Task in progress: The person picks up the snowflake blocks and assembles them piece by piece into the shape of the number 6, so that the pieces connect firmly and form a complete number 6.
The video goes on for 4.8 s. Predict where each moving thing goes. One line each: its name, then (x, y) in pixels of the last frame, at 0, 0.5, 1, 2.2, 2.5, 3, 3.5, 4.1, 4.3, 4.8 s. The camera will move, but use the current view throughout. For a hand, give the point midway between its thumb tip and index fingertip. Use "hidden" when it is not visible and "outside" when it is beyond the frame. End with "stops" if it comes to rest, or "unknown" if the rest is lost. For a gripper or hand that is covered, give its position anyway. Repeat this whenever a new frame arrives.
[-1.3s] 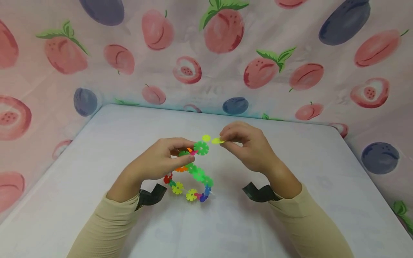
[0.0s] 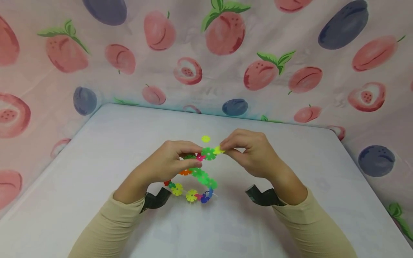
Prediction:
multicolored snowflake block assembly: (193, 172) (194, 172) (194, 172) (194, 170) (194, 162) (195, 158) (192, 156) (191, 159) (191, 161) (191, 163)
yellow snowflake block: (218, 150) (219, 151) (218, 153) (213, 141) (205, 128) (191, 127) (185, 125) (184, 129) (186, 130) (188, 133)
left hand: (204, 160) (206, 160) (207, 161) (203, 148) (198, 139) (191, 138) (184, 137) (184, 140) (184, 142) (186, 146)
right hand: (222, 152) (222, 151) (223, 151) (216, 147) (208, 164) (210, 158) (214, 140) (207, 145) (210, 148) (208, 145)

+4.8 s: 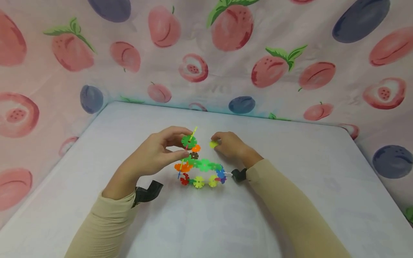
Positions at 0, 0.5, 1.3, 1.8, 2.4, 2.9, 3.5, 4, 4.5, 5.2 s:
yellow snowflake block: (194, 133) (194, 133) (198, 133) (200, 136) (202, 137) (202, 139) (203, 140) (202, 141) (194, 137) (195, 141)
yellow snowflake block: (214, 144) (218, 147) (213, 128) (209, 127) (210, 128) (209, 130) (210, 132) (208, 133) (200, 129) (201, 132)
left hand: (191, 146) (192, 145) (195, 146) (197, 147) (202, 143) (202, 144) (203, 146) (202, 145) (193, 144) (193, 147)
right hand: (214, 143) (217, 147) (215, 126) (212, 125) (212, 126) (211, 128) (211, 129) (210, 130) (209, 135) (204, 159)

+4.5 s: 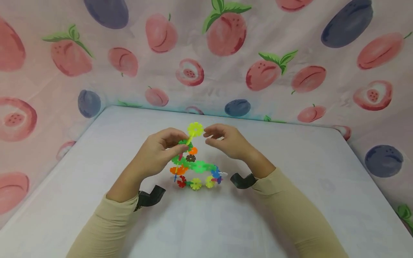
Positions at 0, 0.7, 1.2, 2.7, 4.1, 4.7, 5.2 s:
brown snowflake block: (191, 158) (194, 160) (203, 160) (218, 159) (212, 135) stops
left hand: (190, 145) (189, 148) (189, 148) (190, 148) (191, 137) (194, 138) (195, 139)
right hand: (205, 137) (200, 161) (204, 161) (217, 163) (215, 134) (215, 130) (212, 132)

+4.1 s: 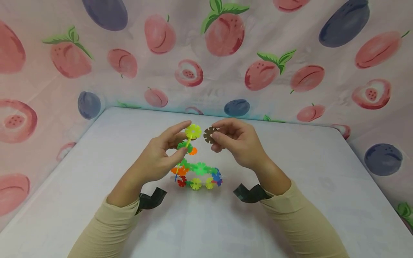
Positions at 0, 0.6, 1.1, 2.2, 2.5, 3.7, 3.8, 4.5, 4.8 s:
multicolored snowflake block assembly: (193, 168) (192, 168) (193, 169) (189, 171) (185, 172) (179, 169) stops
yellow snowflake block: (189, 141) (191, 142) (192, 143) (187, 145) (187, 147) (172, 141) stops
yellow snowflake block: (193, 132) (196, 134) (197, 134) (193, 136) (194, 138) (177, 132) stops
brown snowflake block: (211, 135) (211, 132) (210, 132) (205, 136) (204, 138) (189, 129) stops
orange snowflake block: (193, 151) (193, 151) (193, 151) (193, 151) (193, 151) (193, 151) (192, 151) (202, 155) (203, 157)
left hand: (191, 137) (193, 138) (194, 139) (194, 137) (195, 138) (182, 133) stops
right hand: (214, 134) (214, 130) (211, 132) (207, 138) (207, 140) (195, 152) (194, 153) (203, 155) (204, 157)

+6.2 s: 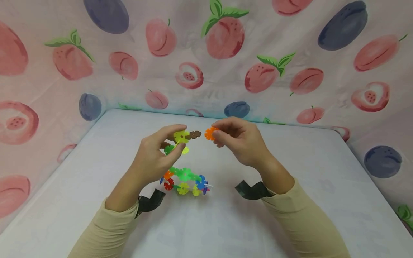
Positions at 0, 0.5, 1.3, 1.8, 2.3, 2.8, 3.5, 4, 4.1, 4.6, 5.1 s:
orange snowflake block: (211, 134) (207, 136) (205, 137) (207, 135) (203, 132) (199, 130) stops
yellow snowflake block: (185, 150) (185, 150) (185, 150) (185, 150) (185, 150) (185, 150) (188, 155) (199, 161) (200, 162) (207, 165) (210, 160)
left hand: (186, 138) (188, 138) (190, 137) (184, 139) (179, 139) stops
right hand: (214, 133) (211, 134) (207, 135) (209, 132) (213, 126) (190, 153) (193, 159) (201, 161) (202, 162) (206, 166) (210, 162)

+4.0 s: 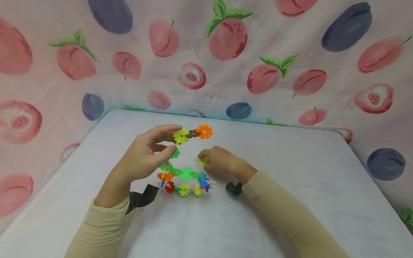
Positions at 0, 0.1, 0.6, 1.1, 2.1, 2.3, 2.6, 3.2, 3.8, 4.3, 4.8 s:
yellow snowflake block: (181, 135) (181, 135) (181, 136) (181, 136) (183, 136) (183, 136) (184, 136) (187, 139) (187, 139) (189, 141) (188, 143)
brown snowflake block: (192, 133) (193, 133) (192, 134) (192, 134) (194, 135) (194, 135) (195, 135) (198, 137) (197, 138) (199, 140) (199, 142)
orange snowflake block: (205, 132) (204, 132) (204, 132) (204, 132) (206, 133) (206, 134) (206, 134) (209, 136) (208, 137) stops
yellow snowflake block: (202, 161) (203, 163) (209, 165) (213, 160) (220, 134) (220, 134) (220, 135) (223, 136) (221, 137) stops
left hand: (180, 139) (180, 138) (180, 139) (180, 139) (181, 139) (182, 139) (182, 138) (185, 141) (185, 137) (187, 139) (188, 140)
right hand: (203, 162) (203, 163) (208, 167) (212, 163) (221, 135) (221, 136) (220, 137) (223, 138) stops

